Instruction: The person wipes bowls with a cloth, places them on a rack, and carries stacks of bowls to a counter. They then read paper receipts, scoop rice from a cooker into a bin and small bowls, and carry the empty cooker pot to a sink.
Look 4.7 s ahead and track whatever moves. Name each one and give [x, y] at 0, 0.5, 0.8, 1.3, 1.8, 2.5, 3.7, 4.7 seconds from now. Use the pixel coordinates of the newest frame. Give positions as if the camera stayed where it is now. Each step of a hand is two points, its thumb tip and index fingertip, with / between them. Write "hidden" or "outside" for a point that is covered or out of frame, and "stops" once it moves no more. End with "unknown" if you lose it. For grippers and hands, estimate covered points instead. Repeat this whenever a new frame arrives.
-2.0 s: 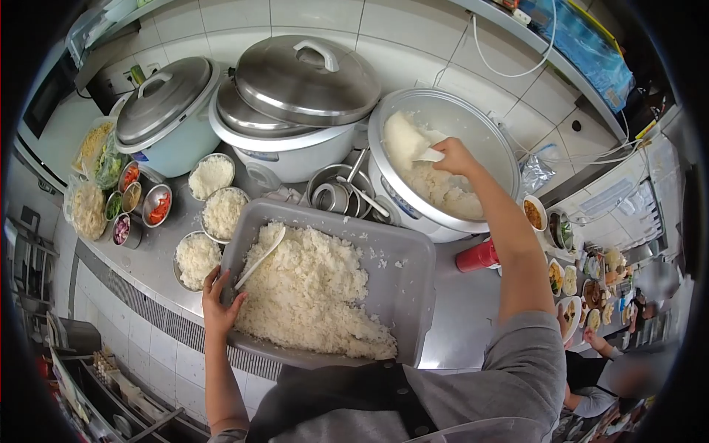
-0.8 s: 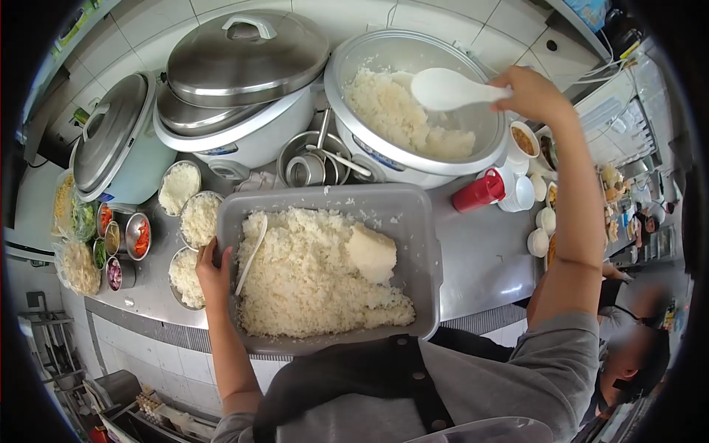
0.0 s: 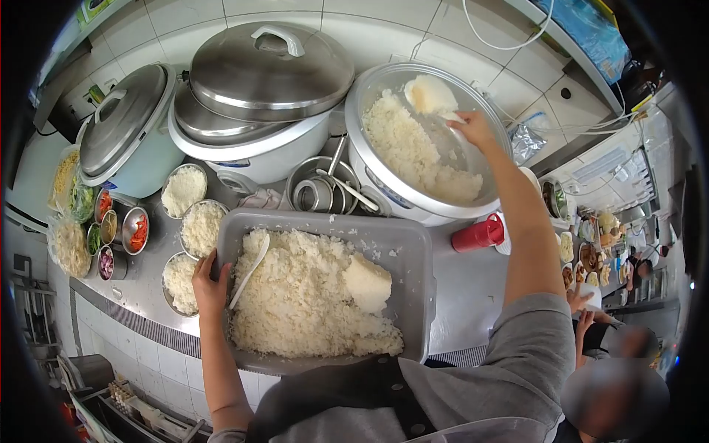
large white rice paddle: [441, 107] [426, 243] [437, 267] [453, 145] [436, 150] [481, 197] hidden hidden
white bowl with sauce residue: hidden [477, 304] [477, 304] [477, 304] [477, 304] [477, 304] [503, 368] [561, 415]
left hand: [227, 266]/[215, 250] [227, 264]/[215, 251] [227, 265]/[216, 252] [227, 264]/[217, 251] [228, 264]/[217, 251] [272, 288]/[274, 276] [504, 392]/[516, 391] [583, 397]/[578, 399]
right hand: [449, 124]/[458, 113] [446, 255]/[443, 236] [469, 271]/[468, 253] [477, 156]/[475, 143] [448, 162]/[442, 145] [501, 288]/[516, 281] [498, 387]/[498, 375] [560, 422]/[559, 418]

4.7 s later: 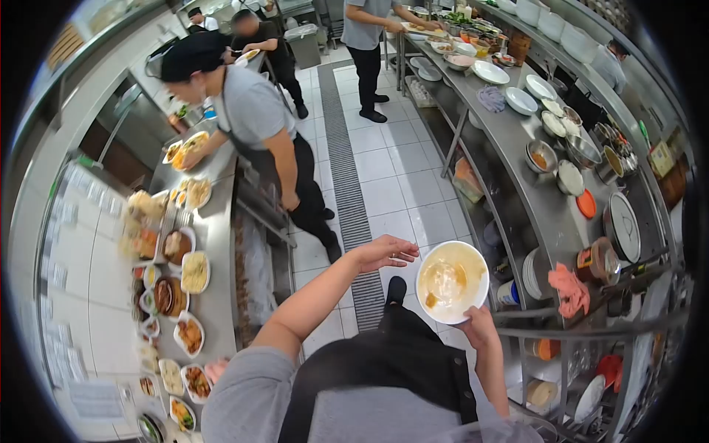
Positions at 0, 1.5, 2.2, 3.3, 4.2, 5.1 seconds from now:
white bowl with sauce residue: [452, 282] [310, 30] [292, 6] [240, 21] hidden hidden
left hand: [406, 247]/[415, 250] [299, 39]/[305, 44] [287, 29]/[292, 33] [298, 60]/[299, 61] [326, 41]/[330, 40] [311, 57]/[317, 64]
right hand: [465, 312]/[459, 294] [322, 28]/[318, 34] [298, 6]/[297, 8] [243, 17]/[242, 21] [289, 42]/[290, 45] [293, 77]/[292, 78]

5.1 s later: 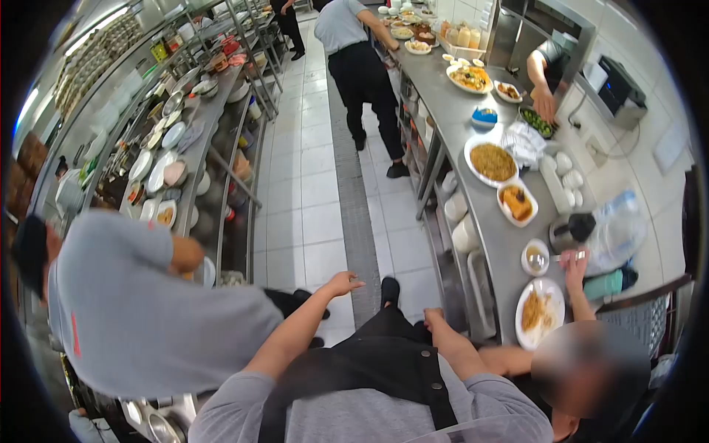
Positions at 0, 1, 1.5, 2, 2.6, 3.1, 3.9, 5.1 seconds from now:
pink cloth: hidden hidden [379, 24] [379, 24] [387, 20] [372, 7] [380, 7] [380, 7]
left hand: [364, 285]/[355, 276] [279, 113]/[275, 121] [253, 115]/[250, 118] [281, 60]/[280, 63] [287, 49]/[284, 52] [312, 28]/[310, 30] outside outside
right hand: [423, 310]/[425, 313] [382, 128]/[383, 132] [381, 63]/[386, 61] [345, 62]/[352, 62] [380, 16]/[384, 14] [367, 2]/[367, 2] outside outside

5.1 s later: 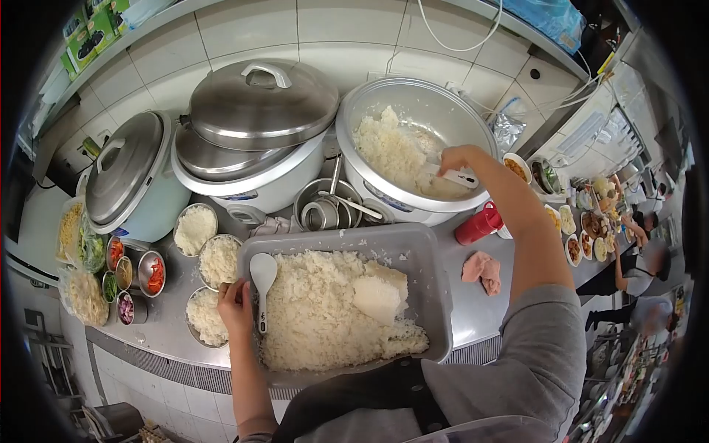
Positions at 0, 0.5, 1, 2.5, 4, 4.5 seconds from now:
large white rice paddle: [445, 173] [425, 149] [435, 150] [455, 188] [441, 143] [424, 281]
right hand: [446, 175]/[450, 169] [430, 160]/[427, 146] [441, 158]/[434, 145] [498, 205]/[484, 180] [456, 156]/[451, 138] [465, 275]/[445, 264]

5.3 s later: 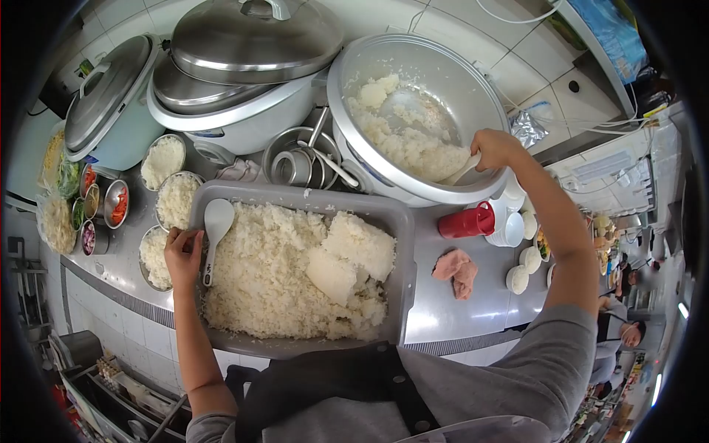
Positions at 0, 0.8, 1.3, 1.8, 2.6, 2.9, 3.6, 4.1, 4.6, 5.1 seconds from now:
large white rice paddle: [465, 168] [426, 103] [430, 102] [396, 247] [461, 98] [490, 111] [562, 91] [608, 176] [379, 211] [244, 191]
metal rice cooker inner pot: [419, 115] [419, 115] [419, 115] [419, 115] [419, 115] [419, 115] [450, 92] [410, 178] [200, 245] [173, 270]
left hand: [200, 235]/[196, 233] [199, 236]/[195, 234] [198, 239]/[195, 237] [202, 240]/[197, 237] [200, 237]/[197, 236] [270, 170]/[264, 167] [355, 56]/[353, 69] [235, 60]/[273, 70] [66, 356]/[50, 319] [107, 362]/[93, 358]
right hand: [482, 167]/[476, 155] [440, 114]/[457, 102] [442, 113]/[455, 109] [406, 266]/[415, 239] [485, 127]/[498, 113] [503, 142]/[518, 141] [547, 120]/[546, 129] [566, 209]/[564, 197] [377, 258]/[383, 226] [285, 242]/[278, 220]

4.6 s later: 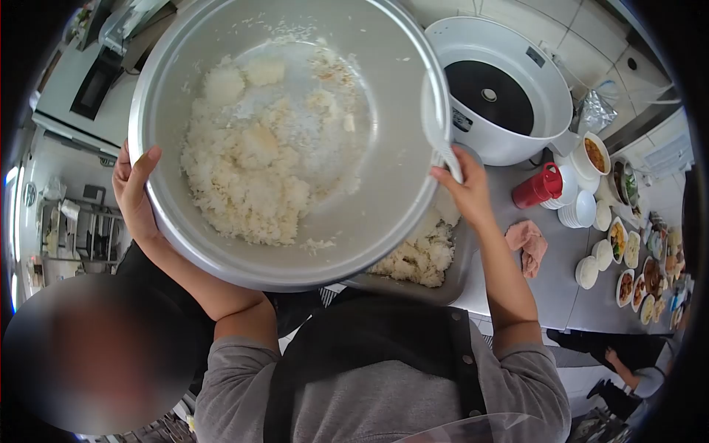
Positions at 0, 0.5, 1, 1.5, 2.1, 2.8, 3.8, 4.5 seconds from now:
large white rice paddle: [439, 131] [331, 102] [241, 123] [279, 145] [324, 172] [386, 160] [362, 172] [421, 168]
metal rice cooker inner pot: [290, 131] [264, 154] [275, 152] [285, 153] [335, 129] [375, 108] [379, 99] [349, 85]
left hand: [152, 150]/[153, 132] [184, 168]/[173, 165] [202, 132]/[189, 139] [216, 131]/[198, 139] [281, 145]/[258, 126] [311, 179]/[301, 164] [309, 141]/[298, 121] [258, 53]/[235, 25]
right hand: [435, 169]/[445, 150] [359, 144]/[356, 130] [291, 134]/[255, 115] [269, 112]/[240, 124] [343, 158]/[335, 143] [397, 171]/[390, 150] [386, 195]/[377, 170] [437, 215]/[429, 180]

